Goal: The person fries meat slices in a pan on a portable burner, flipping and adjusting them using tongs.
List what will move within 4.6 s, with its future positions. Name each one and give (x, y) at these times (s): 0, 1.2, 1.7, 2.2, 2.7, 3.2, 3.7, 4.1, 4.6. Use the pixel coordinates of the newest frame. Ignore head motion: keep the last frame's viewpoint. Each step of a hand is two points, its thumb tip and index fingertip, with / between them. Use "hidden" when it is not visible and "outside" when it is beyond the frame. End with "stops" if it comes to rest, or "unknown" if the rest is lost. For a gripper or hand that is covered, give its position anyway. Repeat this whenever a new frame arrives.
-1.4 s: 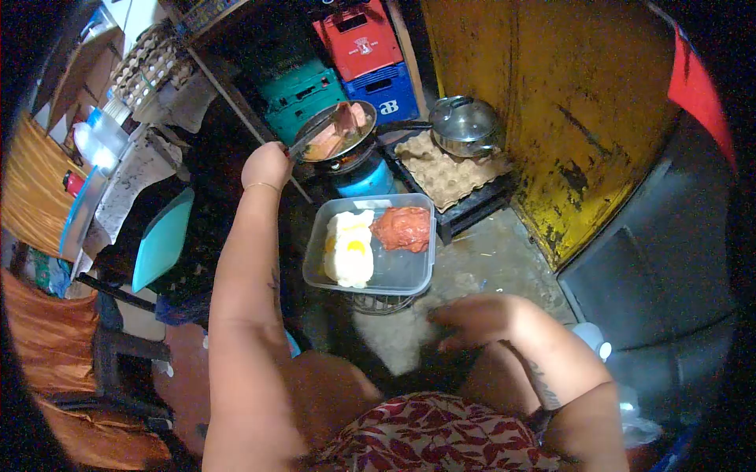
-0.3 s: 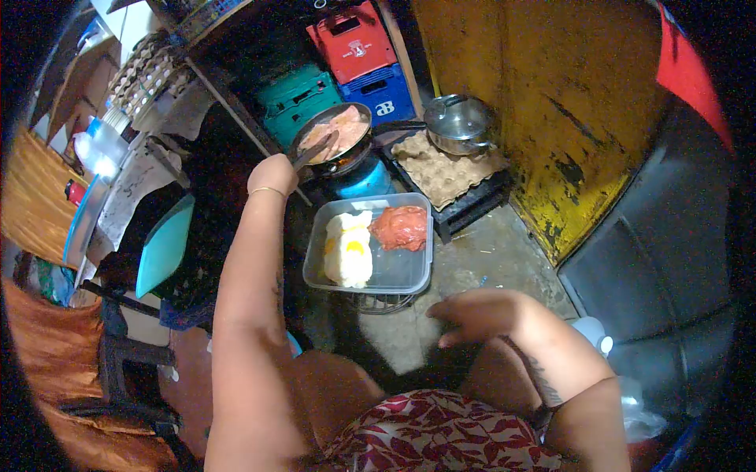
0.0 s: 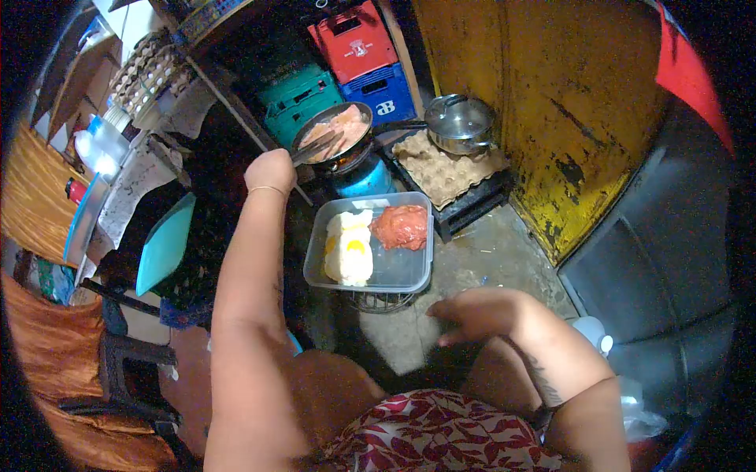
metal tongs with red handles: (306, 152) (296, 155) (281, 141) (282, 164) (299, 155) (300, 148) (310, 143) (289, 130) (297, 143)
pink meat slice: (314, 138) (314, 138) (314, 138) (314, 138) (314, 138) (314, 138) (318, 134) (315, 119) (320, 135)
left hand: (282, 168)/(283, 167) (268, 166)/(268, 170) (249, 152)/(248, 151) (255, 177)/(254, 175) (274, 166)/(273, 166) (274, 160)/(273, 161) (292, 152)/(292, 157) (265, 146)/(265, 147) (279, 158)/(280, 161)

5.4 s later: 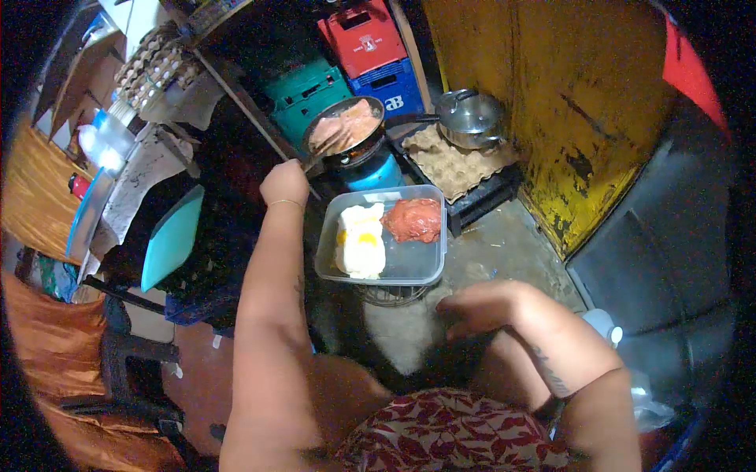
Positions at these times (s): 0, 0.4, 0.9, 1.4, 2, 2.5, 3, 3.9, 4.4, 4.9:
metal tongs with red handles: (319, 155) (338, 146) (336, 143) (359, 139) (302, 177) (319, 157) (334, 146) (299, 242) (252, 365) (266, 396)
left hand: (293, 170)/(297, 173) (318, 152)/(318, 157) (307, 155)/(308, 159) (330, 150)/(329, 153) (283, 186)/(284, 186) (297, 164)/(296, 169) (304, 151)/(303, 155) (305, 261)/(313, 261) (270, 393)/(262, 388) (283, 407)/(280, 408)
right hand: (452, 340)/(445, 318) (457, 336)/(446, 309) (458, 338)/(450, 307) (450, 317)/(445, 305) (448, 337)/(441, 305) (451, 332)/(443, 302) (450, 324)/(439, 297) (446, 323)/(446, 299) (443, 336)/(438, 308) (431, 338)/(429, 310)

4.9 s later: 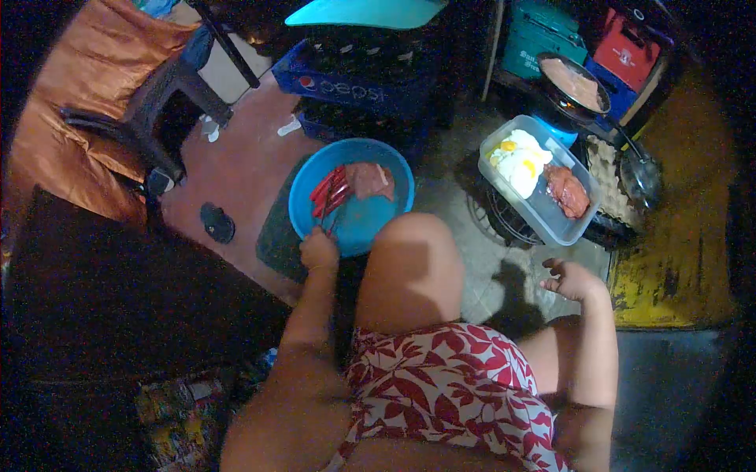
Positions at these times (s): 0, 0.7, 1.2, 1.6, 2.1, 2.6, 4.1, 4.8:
metal tongs with red handles: (330, 212) (357, 185) (354, 218) stops
left hand: (326, 235)/(319, 234) (366, 194)/(354, 187) (571, 262)/(567, 255) (545, 302)/(558, 283) (547, 267)/(557, 246) (530, 298)/(549, 277) stops
right hand: (541, 285)/(548, 264) (546, 287)/(552, 263) (565, 260)/(573, 239) (556, 232)/(564, 218) (547, 304)/(546, 279) (559, 289)/(562, 259) unknown

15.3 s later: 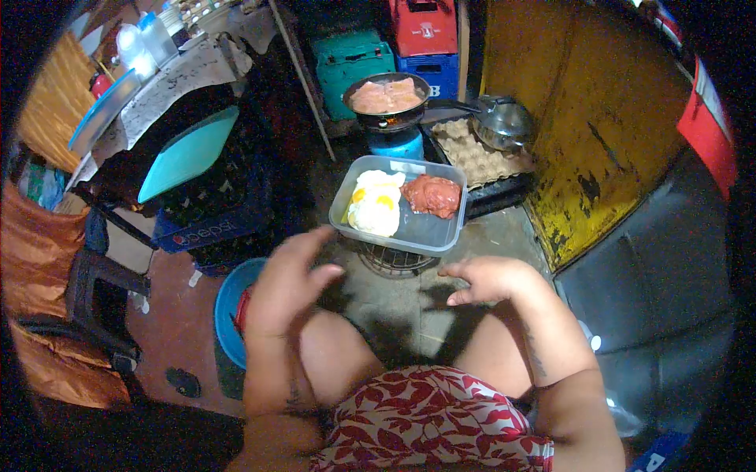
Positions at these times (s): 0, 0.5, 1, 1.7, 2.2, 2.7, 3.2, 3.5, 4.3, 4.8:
metal tongs with red handles: (251, 341) (251, 341) (249, 340) (243, 346) (226, 302) (281, 193) (365, 114) (377, 102) (400, 99) (400, 92)
left hand: (332, 273)/(325, 236) (279, 350)/(259, 341) (281, 347)/(261, 344) (262, 362)/(242, 360) (257, 334)/(247, 333) (288, 250)/(269, 242) (325, 157)/(314, 149) (335, 119)/(332, 120) (365, 111)/(361, 114) (356, 103)/(352, 110)
right hand: (451, 304)/(442, 271) (445, 306)/(440, 274) (448, 308)/(442, 276) (453, 305)/(445, 274) (455, 307)/(447, 275) (449, 325)/(436, 291) (457, 315)/(451, 296) (463, 308)/(449, 284) (468, 305)/(453, 276) (468, 303)/(453, 273)

